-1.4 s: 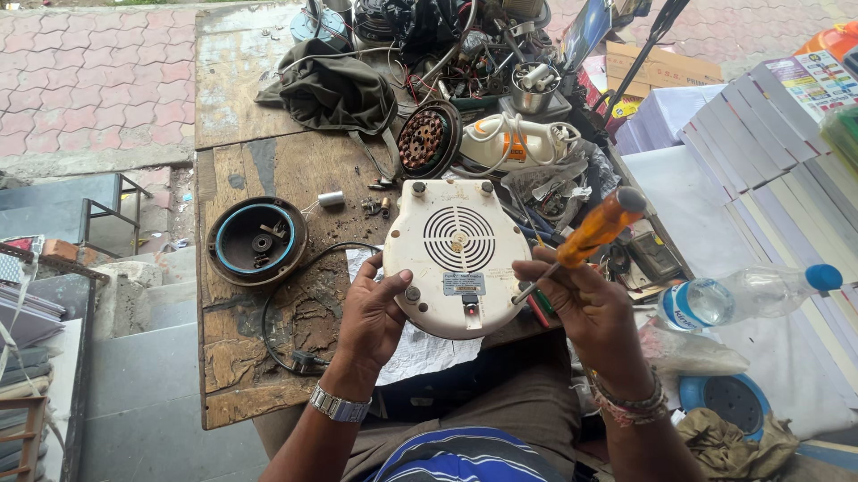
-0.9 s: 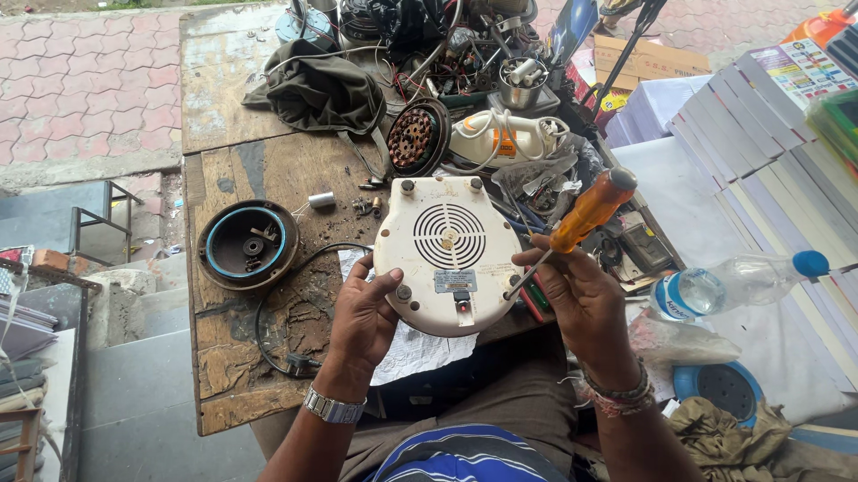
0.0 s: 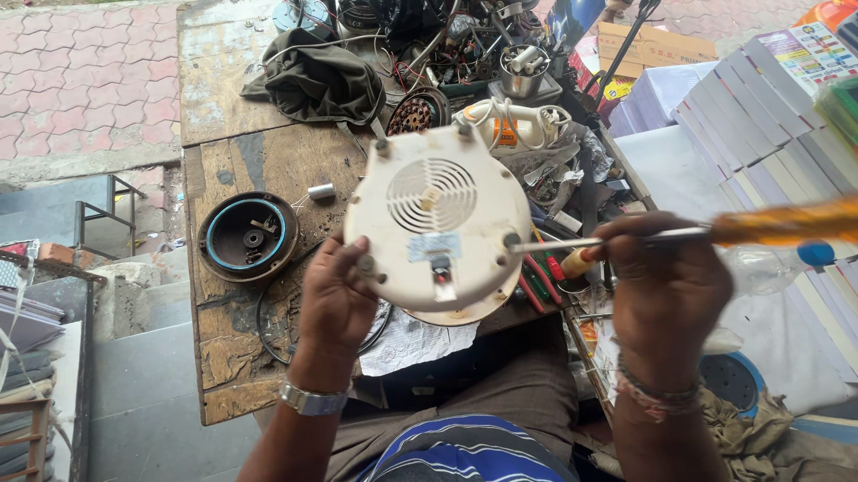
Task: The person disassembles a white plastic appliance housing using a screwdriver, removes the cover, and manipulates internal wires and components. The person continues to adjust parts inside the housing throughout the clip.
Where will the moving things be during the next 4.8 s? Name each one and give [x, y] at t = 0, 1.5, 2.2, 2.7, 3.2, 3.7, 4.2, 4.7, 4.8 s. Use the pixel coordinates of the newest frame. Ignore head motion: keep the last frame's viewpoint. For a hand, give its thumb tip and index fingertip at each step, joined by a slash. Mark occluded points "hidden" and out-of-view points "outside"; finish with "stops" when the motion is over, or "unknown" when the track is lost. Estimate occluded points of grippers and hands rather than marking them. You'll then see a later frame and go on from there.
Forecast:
orange-handled screwdriver: [724, 230] [551, 354] [540, 264] [518, 323] hidden hidden hidden hidden hidden
white vented cover: [437, 220] [319, 190] stops
white appliance housing with wires: [463, 316] [463, 316] [463, 316] [463, 316] [463, 316] [463, 316] [463, 316] [445, 247] [443, 244]
left hand: [356, 242]/[360, 224] [300, 210]/[290, 204] [350, 290]/[345, 279] [376, 297]/[385, 285] [393, 343]/[409, 342] [365, 330]/[391, 333] [369, 309]/[320, 273] [415, 307]/[379, 267] [404, 297]/[376, 255]
right hand: [617, 244]/[629, 232] [519, 321]/[519, 307] [524, 273]/[556, 237] [502, 325]/[521, 288] [491, 331]/[491, 312] [407, 371]/[390, 337] [486, 338]/[484, 328] [486, 328]/[472, 307] [483, 336]/[465, 317]

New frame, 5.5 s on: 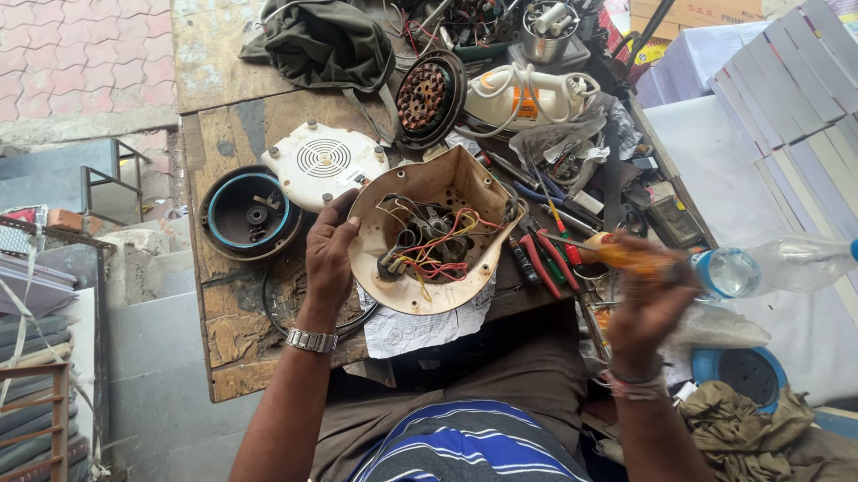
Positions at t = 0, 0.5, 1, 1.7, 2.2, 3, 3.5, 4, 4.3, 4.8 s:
orange-handled screwdriver: [617, 254] [635, 285] [571, 323] [616, 355] [551, 353] [546, 361] [535, 364] [549, 366] [592, 334] [686, 224]
left hand: [353, 219]/[356, 190] [365, 238]/[358, 207] [412, 309]/[384, 267] [442, 318]/[406, 291] [445, 320]/[407, 292] [448, 316]/[408, 292] [452, 317]/[413, 294] stops
right hand: [632, 267]/[661, 251] [667, 299]/[763, 288] [604, 348]/[636, 325] [617, 384]/[618, 340] [560, 390]/[554, 341] [555, 393]/[554, 349] [535, 391]/[540, 354] [558, 395]/[563, 357] [609, 371]/[630, 349] [734, 228]/[754, 225]

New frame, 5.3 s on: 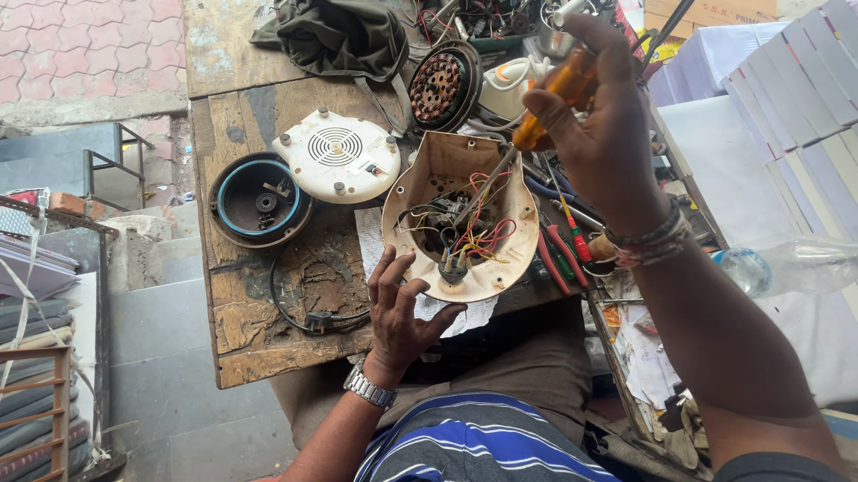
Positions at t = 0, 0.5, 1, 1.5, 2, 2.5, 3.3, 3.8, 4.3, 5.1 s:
orange-handled screwdriver: [526, 137] [501, 139] [493, 142] [487, 147] [466, 218] [598, 234] [498, 176] [476, 201] [587, 282] [585, 295]
right hand: [526, 97]/[573, 35] [491, 104]/[524, 37] [480, 106]/[503, 43] [475, 118]/[484, 65] [457, 231]/[461, 185] [606, 242]/[687, 189] [487, 180]/[516, 103] [465, 212]/[477, 157] [606, 281]/[685, 261] [611, 313]/[646, 286]

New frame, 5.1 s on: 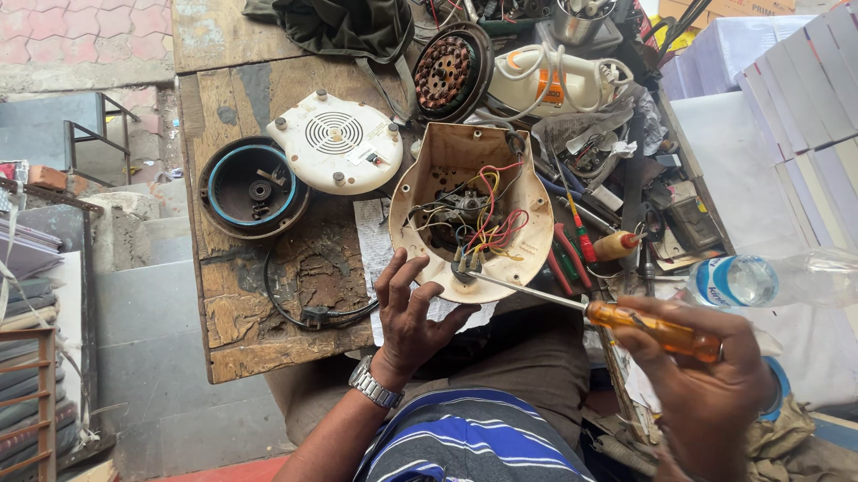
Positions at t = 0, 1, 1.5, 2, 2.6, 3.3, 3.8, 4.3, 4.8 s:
orange-handled screwdriver: [601, 312] [604, 303] [584, 320] [606, 300] [662, 276] [609, 325] [676, 335] [613, 322] [553, 349]
left hand: [475, 306]/[439, 286] [474, 304]/[437, 284] [472, 305]/[435, 284] [470, 304]/[435, 283] [448, 304]/[418, 282] [486, 305]/[448, 290] [463, 304]/[444, 283] [497, 306]/[486, 293] [500, 305]/[483, 293]
right hand: [629, 333]/[668, 307] [600, 330]/[614, 299] [591, 349]/[590, 314] [605, 326]/[613, 292] [674, 304]/[687, 276] [622, 359]/[628, 322] [724, 352]/[778, 340] [648, 353]/[723, 334] [556, 402]/[571, 382]

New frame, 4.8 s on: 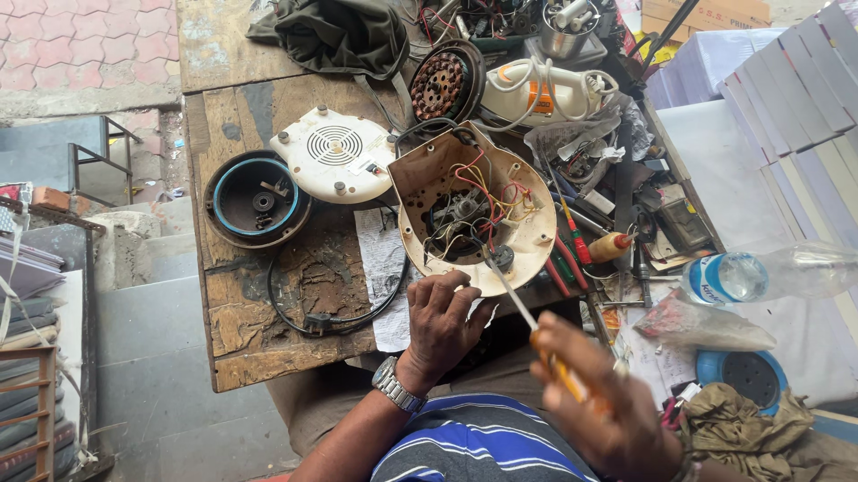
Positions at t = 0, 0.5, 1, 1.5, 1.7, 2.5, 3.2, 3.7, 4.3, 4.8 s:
orange-handled screwdriver: [543, 340] [530, 303] [668, 294] [676, 284] [600, 251] [546, 185] [544, 180] [541, 179] [524, 205] [509, 197]
white appliance housing with wires: [473, 212] [469, 215] [459, 211] [441, 225] [441, 222] [442, 221] [444, 221] [444, 222] [437, 218] [430, 222]
left hand: [494, 304]/[478, 292] [490, 306]/[474, 296] [437, 269]/[412, 279] [395, 281]/[366, 249] [381, 266]/[361, 231] [380, 260]/[360, 222] [381, 261]/[358, 223] [381, 261]/[358, 224] [364, 229]/[358, 187] [359, 243]/[350, 203]
right hand: [548, 391]/[560, 369] [544, 343]/[553, 347] [723, 318]/[770, 306] [719, 312]/[813, 308] [616, 262]/[642, 238] [528, 190]/[552, 145] [524, 191]/[548, 147] [520, 189]/[543, 141] [548, 158]/[527, 182] [528, 174]/[521, 200]

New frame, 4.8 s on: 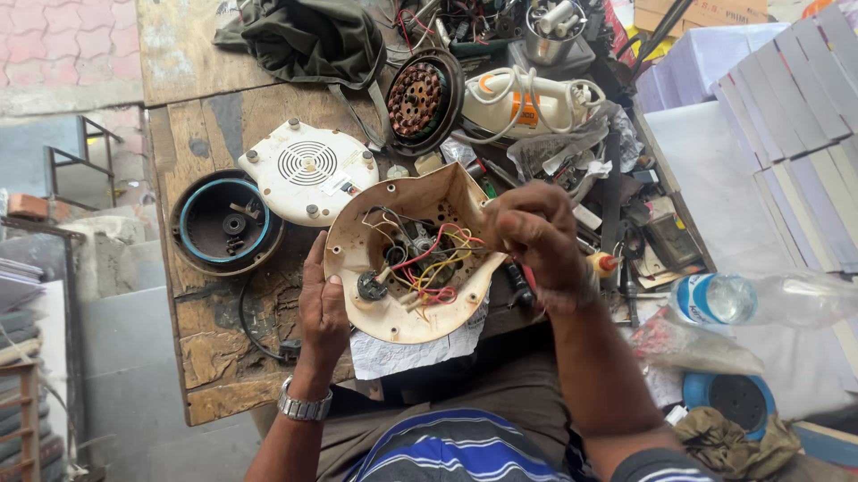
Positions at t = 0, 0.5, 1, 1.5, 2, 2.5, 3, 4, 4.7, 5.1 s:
orange-handled screwdriver: [488, 242] [500, 254] [471, 255] [497, 265] [496, 263] [496, 259] [502, 266] [486, 257] stops
right hand: [508, 221]/[502, 243] [527, 211]/[512, 203] [525, 263]/[526, 277] [537, 225]/[522, 235] [500, 213]/[499, 210] [502, 242]/[484, 244] [476, 275]/[461, 257] [503, 257]/[481, 246] [505, 251]/[525, 243] [503, 248]/[515, 243]

